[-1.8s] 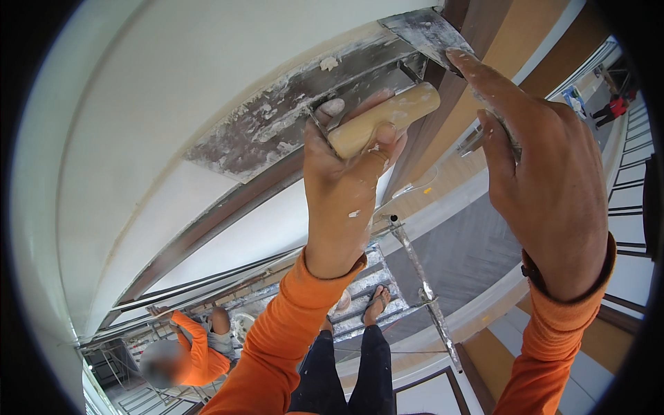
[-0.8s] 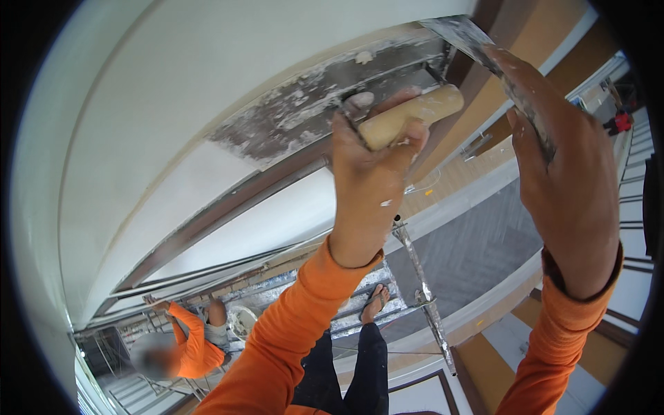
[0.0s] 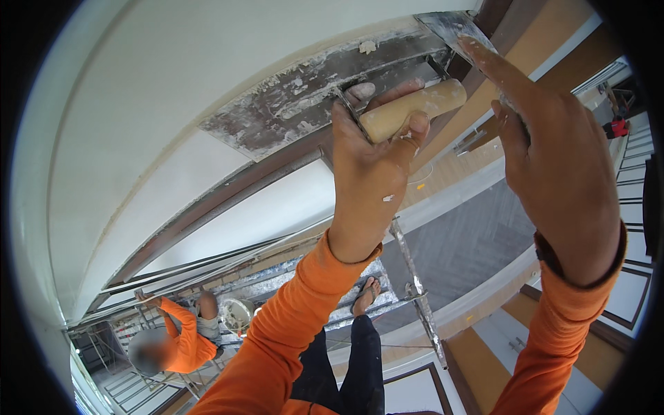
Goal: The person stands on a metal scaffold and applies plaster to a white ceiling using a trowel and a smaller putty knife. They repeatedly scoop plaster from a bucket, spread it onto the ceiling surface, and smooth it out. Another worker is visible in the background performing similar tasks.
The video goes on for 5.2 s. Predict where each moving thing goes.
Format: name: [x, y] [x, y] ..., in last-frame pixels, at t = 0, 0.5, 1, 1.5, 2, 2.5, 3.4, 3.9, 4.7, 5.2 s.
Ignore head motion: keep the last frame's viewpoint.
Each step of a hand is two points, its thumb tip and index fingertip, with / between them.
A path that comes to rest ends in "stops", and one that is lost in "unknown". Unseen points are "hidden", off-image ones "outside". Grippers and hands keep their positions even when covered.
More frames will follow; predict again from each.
small putty knife: [469, 46] [483, 67] [440, 50] [450, 43] [480, 78] [420, 54] [438, 79] [410, 60] [431, 81] [348, 86]
left hand: [427, 118]/[380, 86] [429, 118]/[384, 88] [429, 119]/[383, 87] [434, 114]/[393, 88] [433, 116]/[398, 87] [431, 118]/[392, 92] [439, 111]/[399, 91] [439, 118]/[397, 91] [437, 112]/[406, 88] [429, 130]/[397, 98]
right hand: [520, 106]/[488, 52] [536, 126]/[510, 75] [491, 117]/[458, 63] [489, 80]/[441, 31] [500, 108]/[459, 52] [475, 117]/[448, 62] [478, 97]/[433, 41] [476, 107]/[440, 45] [474, 115]/[431, 54] [406, 146]/[372, 76]

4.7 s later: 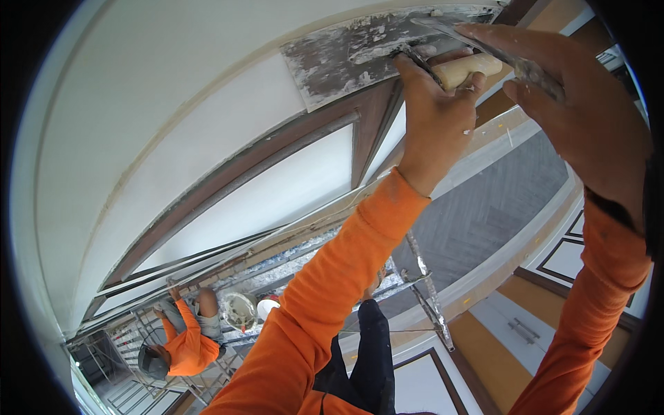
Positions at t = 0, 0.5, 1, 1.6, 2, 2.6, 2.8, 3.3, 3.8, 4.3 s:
large steel trowel with wooden handle: [403, 47] [396, 47] [396, 47] [391, 55] [384, 59] [420, 50] [419, 45] [409, 44] [404, 46] [402, 46]
small putty knife: [486, 48] [426, 40] [459, 44] [388, 53] [360, 59] [387, 87] [376, 73] [345, 62] [349, 63] [341, 64]
left hand: [479, 76]/[449, 56] [468, 93]/[439, 65] [477, 85]/[443, 59] [485, 93]/[448, 55] [440, 79]/[453, 52] [461, 75]/[464, 54] [452, 72]/[468, 59] [441, 82]/[462, 56] [443, 92]/[461, 57] [460, 88]/[459, 56]
right hand: [519, 76]/[485, 28] [477, 93]/[447, 36] [516, 95]/[495, 42] [455, 115]/[429, 53] [408, 126]/[384, 69] [430, 135]/[399, 74] [435, 145]/[407, 85] [394, 122]/[360, 62] [406, 122]/[366, 60] [406, 122]/[353, 62]

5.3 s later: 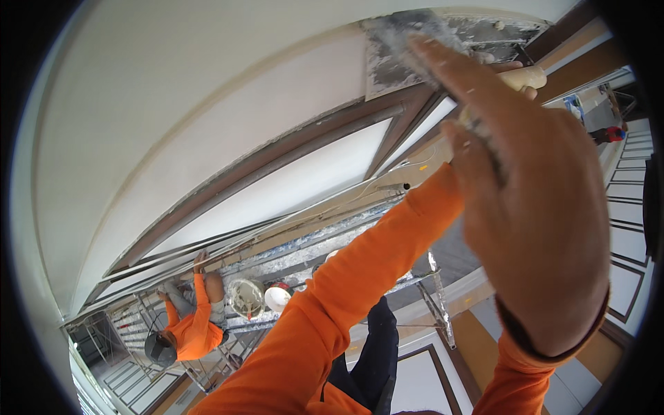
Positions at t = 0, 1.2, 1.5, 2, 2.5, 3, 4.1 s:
large steel trowel with wooden handle: [467, 47] [437, 46] [446, 48] [443, 47] stops
small putty knife: [425, 60] [481, 81] [503, 47] [502, 45] [527, 42] [549, 47] [550, 38]
left hand: [501, 94]/[505, 70] [512, 111]/[486, 63] [513, 95]/[482, 69] [509, 94]/[478, 71] [518, 87]/[482, 69] [520, 87]/[484, 65] [518, 86]/[484, 62]
right hand: [458, 130]/[432, 65] [531, 136]/[509, 81] [545, 112]/[525, 56] [540, 96]/[513, 39] [553, 86]/[531, 32] [576, 100]/[553, 47] [567, 74]/[550, 30]

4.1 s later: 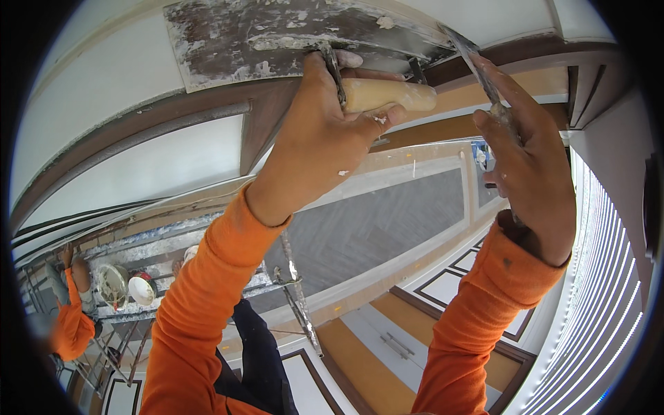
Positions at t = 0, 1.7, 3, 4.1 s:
large steel trowel with wooden handle: [316, 44] [348, 50] [185, 277] [164, 233]
small putty knife: [477, 68] [362, 280] [228, 284] [203, 257]
left hand: [404, 109]/[372, 73] [324, 101]/[375, 98] [183, 235]/[202, 239] [151, 207]/[164, 202]
right hand: [482, 112]/[483, 62] [355, 305]/[363, 282] [231, 299]/[232, 281] [211, 255]/[211, 257]

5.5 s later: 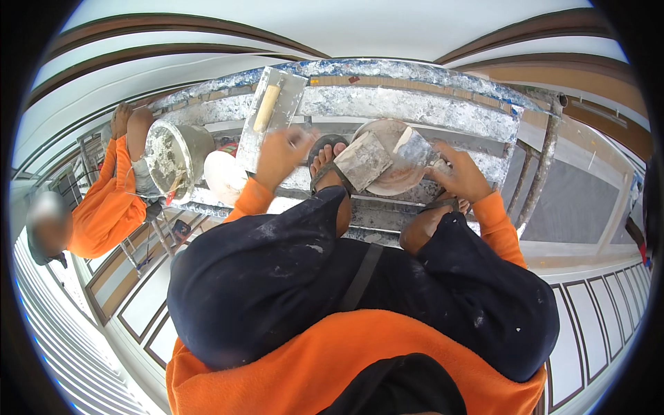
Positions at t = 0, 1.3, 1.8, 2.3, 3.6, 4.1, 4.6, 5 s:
small putty knife: [420, 151] [438, 179] [419, 181] [410, 181] [414, 182] [432, 201] [417, 177] [421, 183]
wide rectangular scraper blade: [362, 161] [367, 153] [382, 146] [380, 148] [384, 173] [376, 167] [375, 196] [379, 171]
left hand: [316, 140]/[303, 141] [364, 155]/[371, 136] [385, 148]/[387, 124] [383, 154]/[385, 143] [390, 177]/[391, 164] [355, 172]/[370, 169] [357, 205]/[367, 207] [384, 167]/[388, 151]
right hand: [431, 171]/[432, 149] [442, 205]/[444, 174] [424, 207]/[421, 180] [415, 203]/[412, 182] [420, 211]/[417, 188] [444, 229]/[436, 202] [424, 201]/[419, 178] [429, 209]/[432, 180]

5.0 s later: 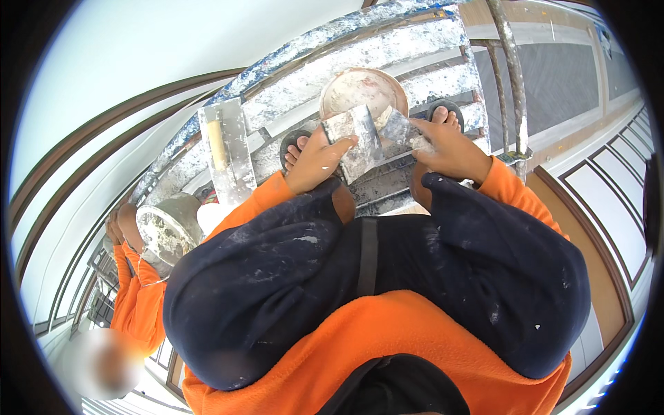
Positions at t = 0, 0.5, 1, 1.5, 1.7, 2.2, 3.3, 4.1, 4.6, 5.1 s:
small putty knife: [400, 131] [398, 132] [409, 133] [400, 126] [401, 127] [389, 122] [402, 114] [431, 117] [428, 124] [422, 148]
wide rectangular scraper blade: [354, 141] [383, 129] [371, 128] [381, 122] [375, 123] [379, 120] [363, 124] [354, 132] [375, 159] [360, 148]
left hand: [353, 135]/[351, 118] [385, 131]/[372, 116] [374, 126]/[361, 112] [384, 127]/[370, 111] [378, 125]/[362, 109] [386, 125]/[369, 112] [365, 123]/[348, 105] [353, 123]/[353, 111] [353, 171]/[363, 160] [340, 166]/[365, 160]
right hand: [421, 151]/[409, 122] [414, 159]/[415, 150] [431, 157]/[426, 141] [418, 152]/[421, 146] [426, 149]/[426, 136] [414, 157]/[409, 145] [436, 140]/[414, 128] [464, 137]/[445, 119] [462, 139]/[440, 124] [458, 166]/[435, 152]

